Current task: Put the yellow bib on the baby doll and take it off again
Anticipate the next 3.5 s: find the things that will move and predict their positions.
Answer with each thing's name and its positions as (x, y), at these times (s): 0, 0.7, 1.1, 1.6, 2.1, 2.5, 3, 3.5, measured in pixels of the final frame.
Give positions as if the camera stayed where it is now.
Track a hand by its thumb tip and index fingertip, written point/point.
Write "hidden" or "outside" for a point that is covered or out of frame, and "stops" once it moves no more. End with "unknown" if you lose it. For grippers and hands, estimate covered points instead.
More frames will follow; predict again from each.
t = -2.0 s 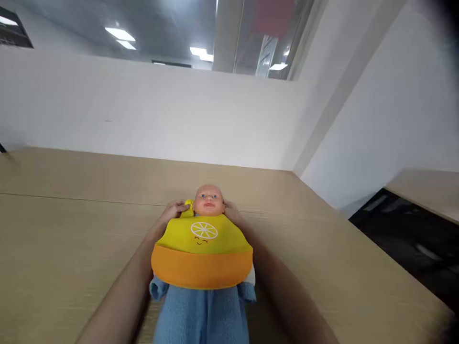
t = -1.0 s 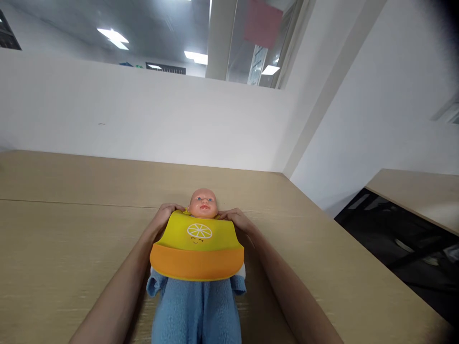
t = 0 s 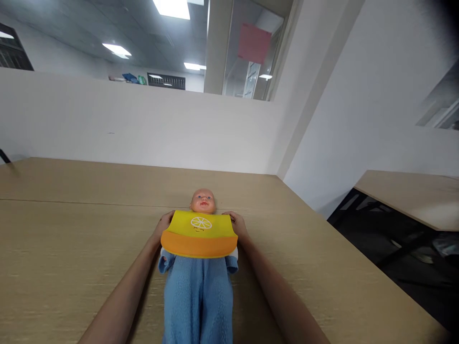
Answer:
baby doll in blue overalls: (200, 260) (200, 260) (200, 260) (198, 268) (198, 269) (198, 272) (198, 262) (198, 262)
left hand: (182, 224)/(186, 216) (165, 255)/(166, 248) (153, 341)/(158, 318) outside outside outside (153, 251)/(157, 246) (168, 209)/(176, 210)
right hand: (225, 221)/(221, 217) (235, 254)/(232, 246) (237, 305)/(238, 280) outside outside outside (241, 246)/(241, 239) unknown

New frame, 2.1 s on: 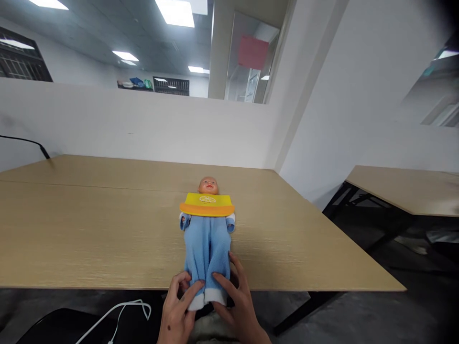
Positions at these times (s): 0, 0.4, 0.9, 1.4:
left hand: (190, 296)/(204, 282) (187, 307)/(196, 285) (175, 215)/(176, 214) (183, 190)/(188, 192)
right hand: (215, 298)/(214, 276) (223, 300)/(230, 263) (239, 215)/(239, 211) unknown

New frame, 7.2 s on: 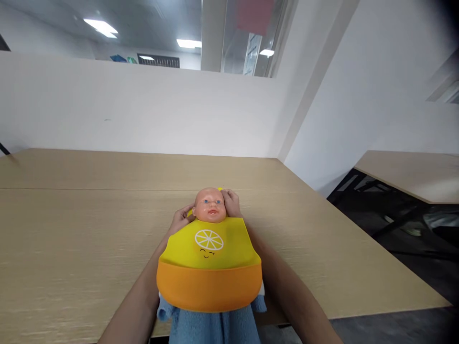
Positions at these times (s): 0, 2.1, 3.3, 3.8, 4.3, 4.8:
yellow bib with orange pocket: (209, 260) (257, 229) (271, 215) (272, 218) (271, 219) (268, 219)
baby doll in blue overalls: (209, 282) (210, 266) stops
left hand: (202, 214)/(202, 206) (183, 205)/(190, 213) (188, 211)/(191, 214) stops
right hand: (228, 205)/(230, 215) (289, 157)/(289, 156) (290, 175)/(291, 174) (300, 194)/(302, 192) (301, 197)/(303, 194) (296, 209)/(295, 203)

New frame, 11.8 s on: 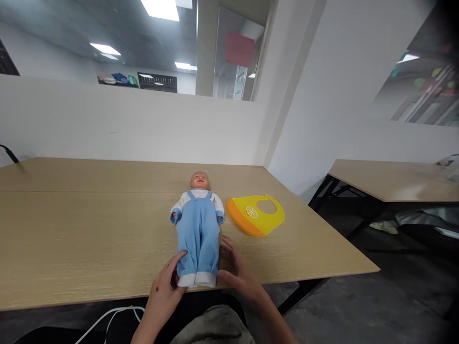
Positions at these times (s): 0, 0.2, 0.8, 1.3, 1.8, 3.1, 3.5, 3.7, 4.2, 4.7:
yellow bib with orange pocket: (255, 215) (255, 215) (255, 214) (253, 214) (249, 210) (211, 230) (202, 209) (201, 206) stops
left hand: (181, 280)/(186, 251) (182, 279)/(186, 252) (182, 278)/(185, 253) (182, 277)/(185, 253) (183, 278)/(186, 253) (181, 209)/(184, 203) (187, 183)/(184, 176) (190, 182)/(189, 183) (190, 185)/(190, 184) (193, 186)/(193, 186)

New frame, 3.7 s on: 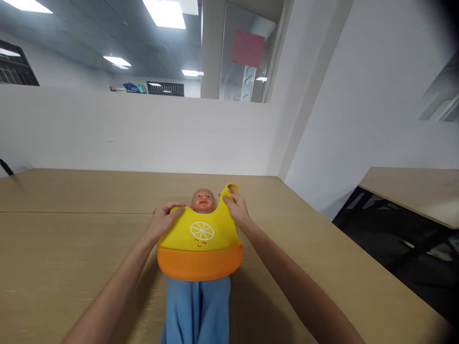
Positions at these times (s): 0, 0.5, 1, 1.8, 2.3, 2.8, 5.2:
left hand: (187, 209)/(186, 207) (189, 207)/(189, 205) (193, 208)/(193, 207) (191, 210)/(193, 199) (191, 211)/(193, 200) (190, 208)/(193, 201) (186, 208)/(184, 197)
right hand: (223, 196)/(218, 195) (220, 206)/(219, 208) (213, 210)/(212, 204) (211, 209)/(207, 204) (208, 210)/(204, 208) unknown

